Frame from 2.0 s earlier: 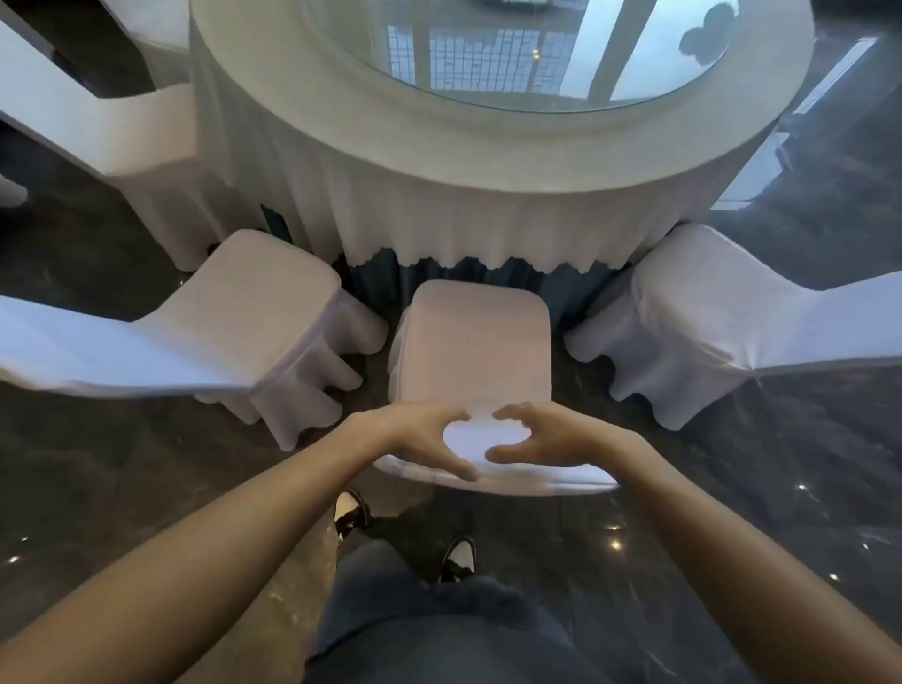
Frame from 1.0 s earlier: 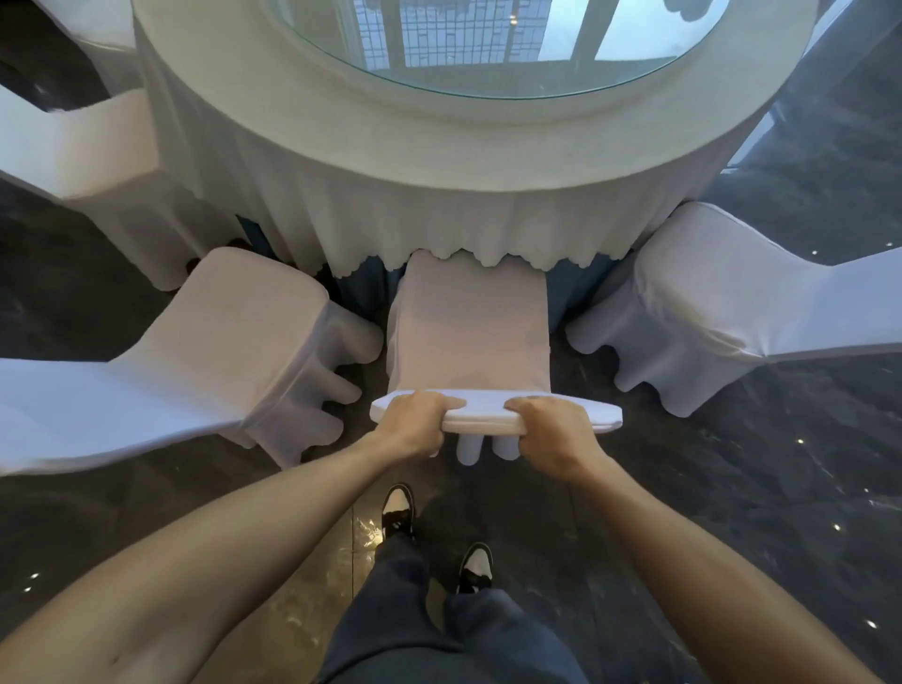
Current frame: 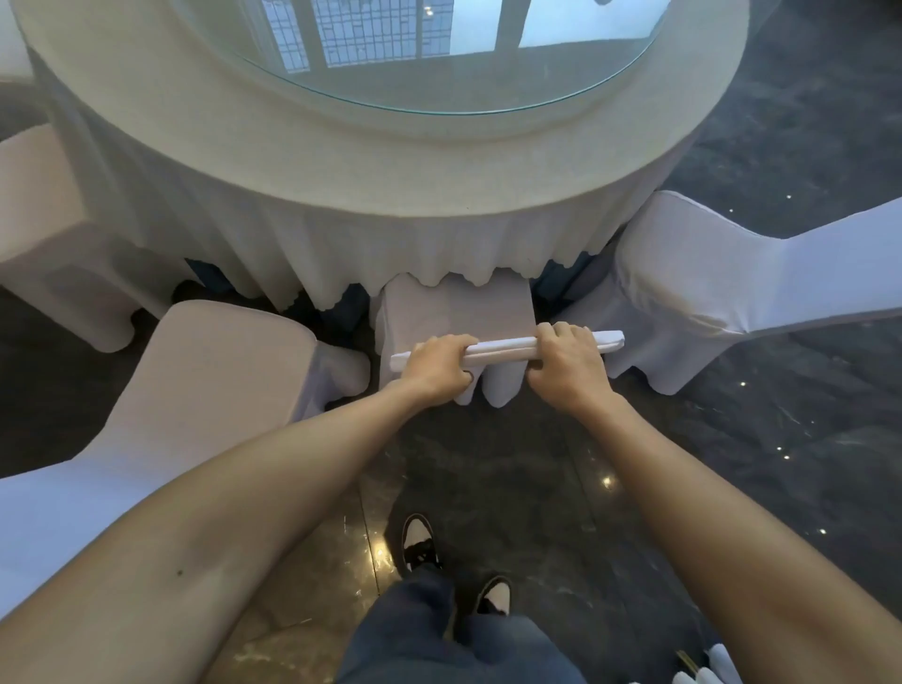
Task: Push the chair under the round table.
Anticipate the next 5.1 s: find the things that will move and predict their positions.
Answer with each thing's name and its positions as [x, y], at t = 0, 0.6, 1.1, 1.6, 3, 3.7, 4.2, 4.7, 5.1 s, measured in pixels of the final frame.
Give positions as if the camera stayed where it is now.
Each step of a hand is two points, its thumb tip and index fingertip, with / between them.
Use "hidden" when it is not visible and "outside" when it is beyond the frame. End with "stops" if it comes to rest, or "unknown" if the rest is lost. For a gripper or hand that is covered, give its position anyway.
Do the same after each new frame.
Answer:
white-covered banquet chair: [183, 416] [183, 416] [183, 416] [183, 416] [272, 344] [293, 328] [292, 330] [294, 323] [287, 324]
left hand: [466, 374]/[479, 350] [365, 495]/[364, 430] [19, 640]/outside outside [73, 402]/[129, 375] [156, 361]/[187, 329] [140, 372]/[167, 363] [231, 362]/[245, 343] [296, 359]/[297, 346]
right hand: [538, 363]/[540, 348] [431, 477]/[444, 409] [101, 613]/[132, 500] outside [228, 395]/[225, 387] [274, 356]/[265, 343] [265, 364]/[254, 354] [377, 372]/[378, 327] [465, 375]/[453, 337]

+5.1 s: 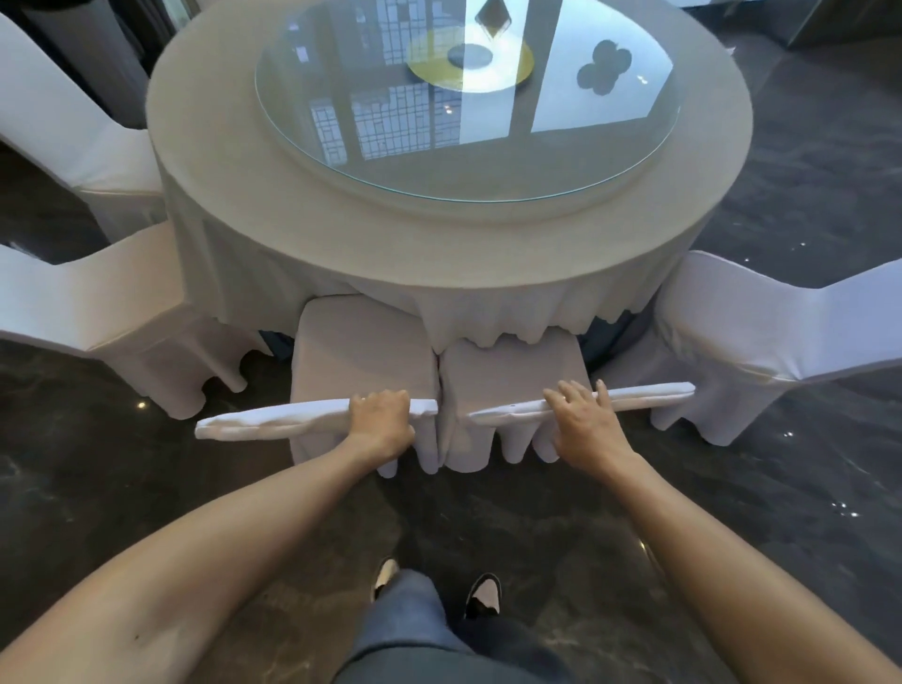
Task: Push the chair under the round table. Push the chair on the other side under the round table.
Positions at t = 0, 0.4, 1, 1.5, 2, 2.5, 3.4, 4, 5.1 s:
white-covered banquet chair: [761, 331] [761, 331] [761, 331] [761, 331] outside outside [896, 293] [837, 301] [521, 417]
left hand: [413, 418]/[410, 407] [559, 368]/[544, 356] outside/[875, 301] outside outside outside [860, 329]/[852, 327] [803, 342]/[797, 337] [892, 271]/[841, 258]
right hand: [563, 429]/[547, 394] [632, 385]/[630, 350] outside outside outside outside outside [873, 338]/[859, 329] outside

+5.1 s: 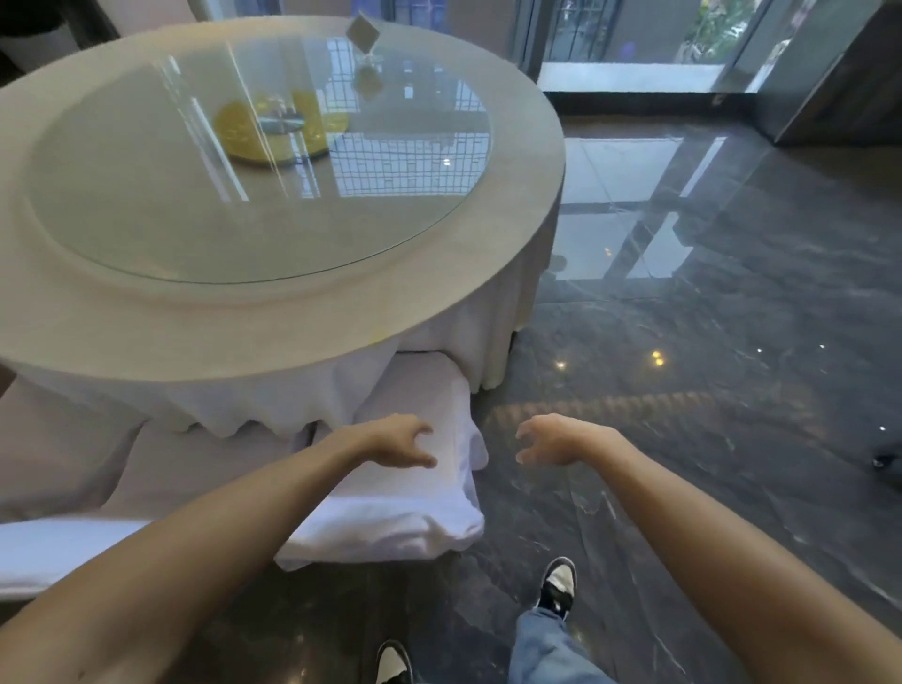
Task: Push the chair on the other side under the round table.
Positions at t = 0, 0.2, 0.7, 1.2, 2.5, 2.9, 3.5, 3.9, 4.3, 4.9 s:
white-covered banquet chair: hidden [488, 29] [488, 29] [488, 29] [488, 29] [488, 29] [488, 29] [488, 29] [473, 30] [445, 39]
left hand: [438, 461]/[429, 425] [510, 392]/[488, 360] [645, 279]/[611, 253] [656, 187]/[627, 190] [591, 9]/[580, 19] outside outside outside outside outside
right hand: [518, 458]/[520, 442] [583, 395]/[577, 381] [683, 278]/[689, 244] [680, 191]/[677, 181] [612, 18]/[605, 22] outside outside outside outside outside

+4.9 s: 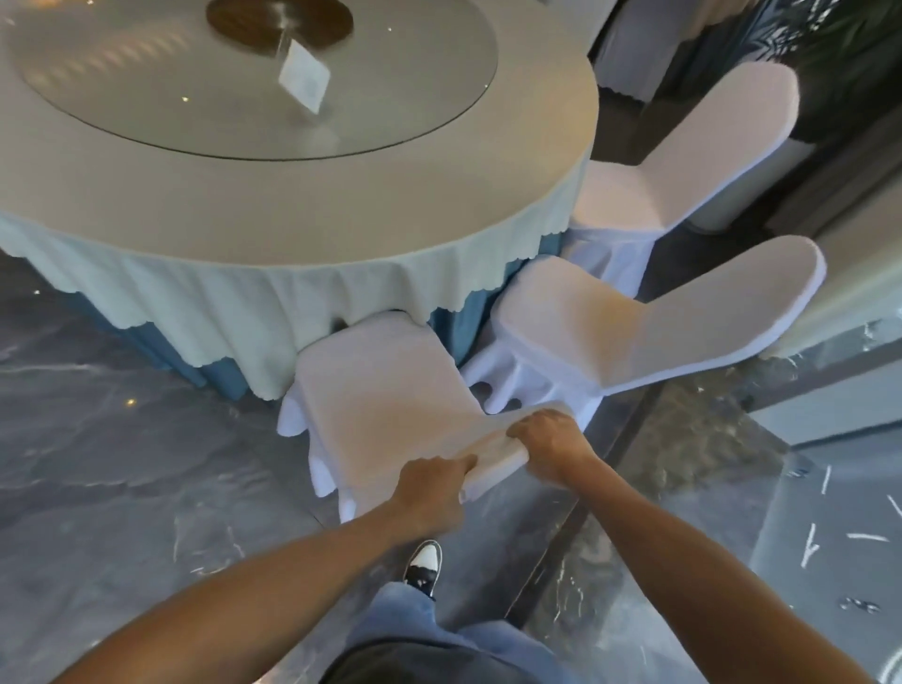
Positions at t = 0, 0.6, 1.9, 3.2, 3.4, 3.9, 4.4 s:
white-covered banquet chair: [409, 423] [422, 379] [401, 402] stops
white-covered banquet chair: [620, 331] [620, 331] [620, 331] [599, 289] [574, 286] [558, 290] [560, 293]
left hand: [467, 495]/[480, 459] [516, 396]/[520, 363] [700, 316]/[674, 285] [724, 267]/[717, 235] [691, 258]/[681, 233] [658, 244]/[646, 230] [670, 242]/[661, 233]
right hand: [527, 450]/[511, 436] [559, 365]/[550, 356] [710, 283]/[684, 265] [745, 240]/[735, 234] [717, 230]/[709, 230] [686, 229]/[663, 223] [693, 229]/[673, 225]

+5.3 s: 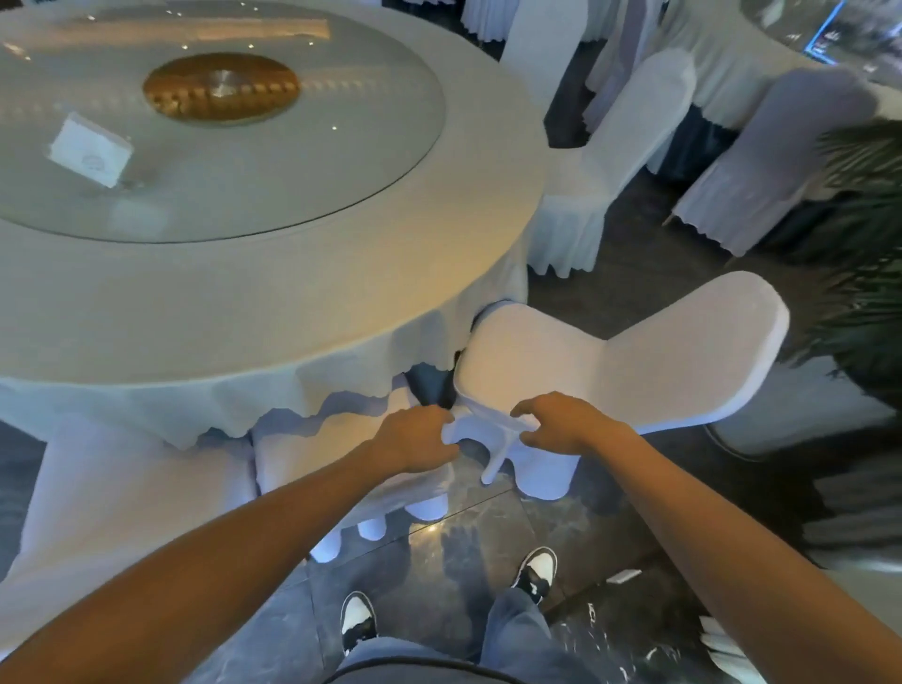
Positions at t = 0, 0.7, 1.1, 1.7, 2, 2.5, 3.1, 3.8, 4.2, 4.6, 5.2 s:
white-covered banquet chair: [599, 374] [599, 374] [599, 374] [602, 375] [586, 373] [529, 374] [523, 382] [514, 355] [509, 358] [512, 372] [483, 415]
left hand: [456, 441]/[448, 421] [711, 347]/[671, 305] [754, 342]/[714, 309] [766, 391]/[728, 357] [726, 396]/[698, 363] [595, 393]/[603, 379] [588, 410]/[592, 383] [558, 359]/[569, 348] [541, 362]/[558, 347] [548, 383]/[548, 366] [608, 384]/[587, 364]
right hand: [518, 433]/[510, 411] [729, 330]/[718, 287] [766, 320]/[745, 287] [773, 331]/[742, 326] [755, 336]/[736, 333] [661, 346]/[661, 341] [651, 367]/[641, 362] [636, 320]/[635, 311] [615, 332]/[616, 327] [612, 361]/[600, 356] [654, 353]/[606, 343]

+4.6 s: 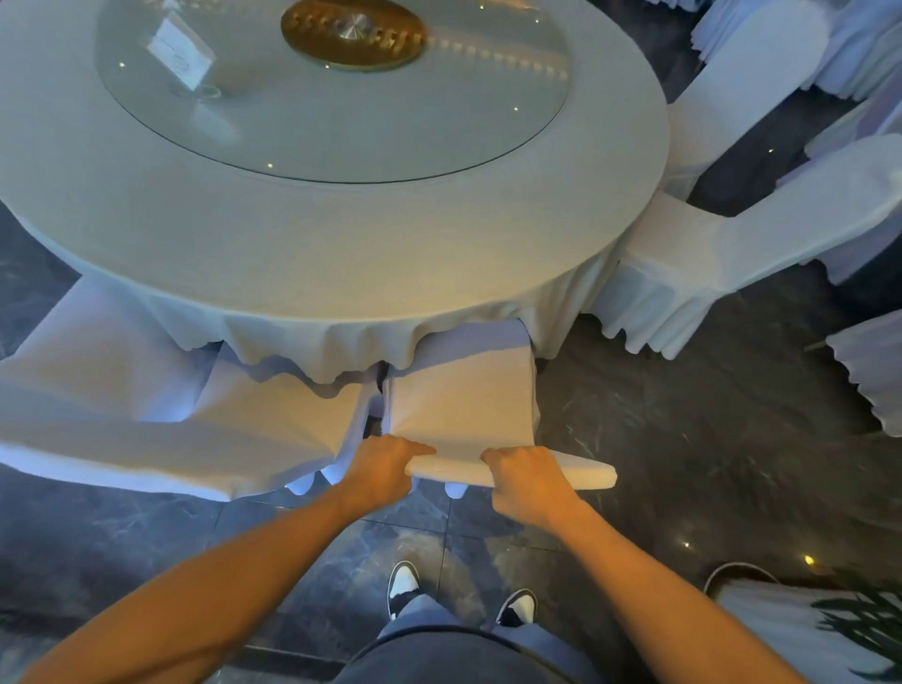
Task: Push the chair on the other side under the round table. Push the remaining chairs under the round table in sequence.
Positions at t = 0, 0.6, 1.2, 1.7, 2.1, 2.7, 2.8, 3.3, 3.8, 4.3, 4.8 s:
white-covered banquet chair: [465, 423] [450, 446] stops
white-covered banquet chair: [712, 257] [712, 257] [712, 257] [712, 257] [712, 257] [706, 243] [705, 246] [694, 242] [682, 226] [692, 227] [679, 233]
left hand: [415, 464]/[433, 445] [468, 506]/[476, 468] [666, 329]/[639, 301] [797, 229]/[774, 199] outside/[876, 132] outside/[883, 172] outside/[879, 171] [892, 177]/[862, 161] [867, 139]/[839, 130] [879, 137]/[860, 128] [856, 143]/[837, 133]
right hand: [494, 483]/[489, 468] [537, 506]/[521, 456] [736, 352]/[719, 332] [856, 217]/[851, 190] outside outside outside [898, 149]/[883, 150] [863, 117]/[849, 121] [873, 116]/[869, 119] [848, 114]/[845, 120]

